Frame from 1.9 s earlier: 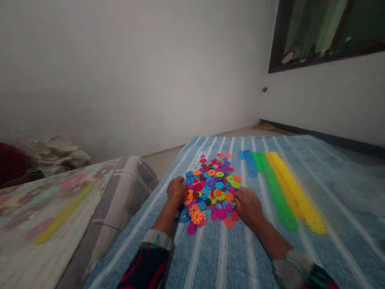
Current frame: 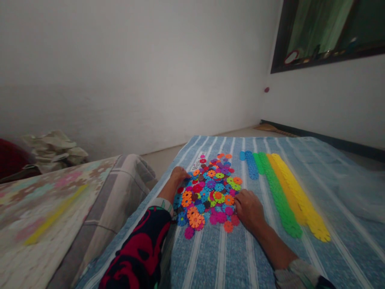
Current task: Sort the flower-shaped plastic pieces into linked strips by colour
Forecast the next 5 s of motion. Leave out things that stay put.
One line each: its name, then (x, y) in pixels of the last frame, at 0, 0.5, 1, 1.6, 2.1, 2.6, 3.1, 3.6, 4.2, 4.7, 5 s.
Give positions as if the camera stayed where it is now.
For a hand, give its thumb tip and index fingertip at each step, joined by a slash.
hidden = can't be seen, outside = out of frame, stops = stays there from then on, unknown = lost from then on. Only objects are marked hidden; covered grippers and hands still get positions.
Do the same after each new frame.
blue flower-shaped plastic pieces: hidden hidden (188, 176) (190, 177) (221, 193) (226, 191) (224, 191) (225, 193) (255, 173) stops
left hand: (190, 177)/(185, 175) (190, 175)/(182, 175) (189, 177)/(183, 176) (192, 179)/(187, 177) (222, 197)/(216, 195) (225, 192)/(225, 187) (224, 193)/(226, 187) (226, 195)/(227, 190) (221, 195)/(224, 191) stops
right hand: (236, 199)/(235, 203) (236, 198)/(236, 203) (237, 196)/(235, 199) (237, 195)/(233, 198) (225, 199)/(223, 188) (229, 196)/(224, 188) (228, 197)/(221, 187) (228, 198)/(222, 190) (260, 173)/(253, 169) stops

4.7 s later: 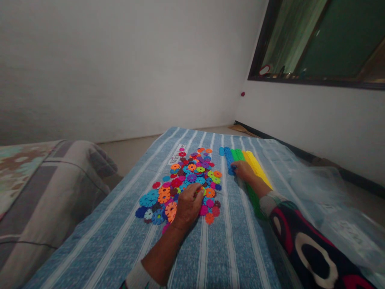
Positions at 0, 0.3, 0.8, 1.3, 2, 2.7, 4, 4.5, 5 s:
left hand: (202, 190)/(205, 189) (203, 191)/(206, 190) (203, 192)/(207, 193) (203, 192)/(207, 194) (202, 191)/(207, 194) (200, 192)/(205, 194) (179, 182)/(182, 182) (169, 177)/(172, 175) (171, 176)/(173, 174)
right hand: (237, 170)/(230, 166) (238, 170)/(231, 165) (231, 173)/(231, 165) (231, 173)/(232, 167) (232, 175)/(232, 169) (216, 195)/(215, 189) (215, 196)/(215, 199) stops

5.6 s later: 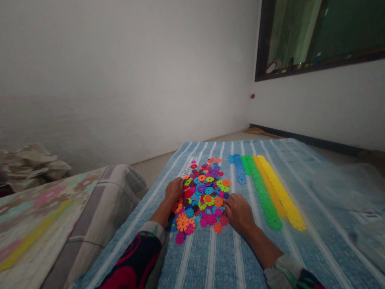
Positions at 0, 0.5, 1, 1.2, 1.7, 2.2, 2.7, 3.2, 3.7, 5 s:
blue flower-shaped plastic pieces: hidden hidden hidden hidden hidden (215, 164) (217, 165) (217, 165) (221, 178) (220, 201)
left hand: (182, 182)/(183, 183) (178, 180)/(181, 181) (194, 171)/(197, 173) (204, 168)/(205, 166) (214, 167)/(218, 165) (211, 164)/(213, 163) (216, 167)/(215, 167) (216, 167)/(216, 165) (220, 181)/(219, 180) (222, 206)/(222, 207)
right hand: (226, 204)/(225, 207) (226, 203)/(225, 207) (225, 203)/(224, 206) (225, 203)/(224, 206) (226, 202)/(224, 206) (226, 202)/(224, 206) (226, 202)/(225, 206) (226, 202)/(225, 206) (229, 196)/(227, 189) (223, 204)/(223, 203)

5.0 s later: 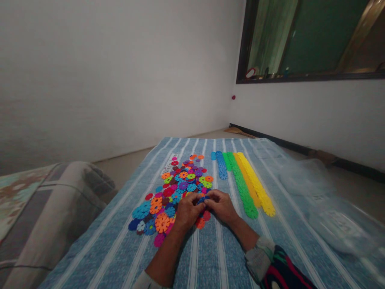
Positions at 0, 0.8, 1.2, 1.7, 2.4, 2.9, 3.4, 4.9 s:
blue flower-shaped plastic pieces: (203, 199) (224, 176) (224, 176) (225, 176) (224, 177) stops
left hand: (204, 204)/(204, 204) (199, 198)/(202, 198) stops
right hand: (205, 202)/(206, 200) (227, 176)/(224, 175) (227, 176)/(224, 174) (229, 177)/(226, 171) (222, 185)/(220, 179) (225, 187)/(220, 180) unknown

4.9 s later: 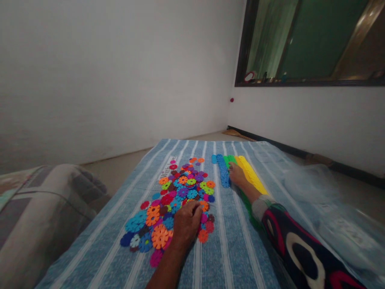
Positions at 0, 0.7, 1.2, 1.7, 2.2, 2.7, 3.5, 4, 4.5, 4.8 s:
right hand: (230, 171)/(226, 163) (230, 171)/(225, 162) (230, 168)/(225, 162) (230, 167)/(226, 161) (210, 183)/(206, 178) (209, 181)/(208, 177) (208, 180)/(209, 177) (208, 181)/(209, 179) stops

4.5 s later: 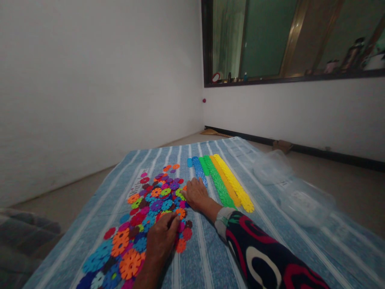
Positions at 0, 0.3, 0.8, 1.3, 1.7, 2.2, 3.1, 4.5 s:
left hand: (178, 217)/(180, 220) (178, 217)/(180, 220) (178, 217)/(181, 220) (179, 217)/(181, 219) (179, 218)/(181, 220) (179, 219)/(183, 222) (179, 219)/(184, 222) (179, 223)/(176, 212)
right hand: (180, 191)/(188, 187) (182, 191)/(187, 187) (203, 193)/(202, 195) (203, 193)/(201, 194) (203, 194)/(202, 195) (203, 199)/(202, 199) (204, 200)/(203, 200) (210, 229)/(208, 228)

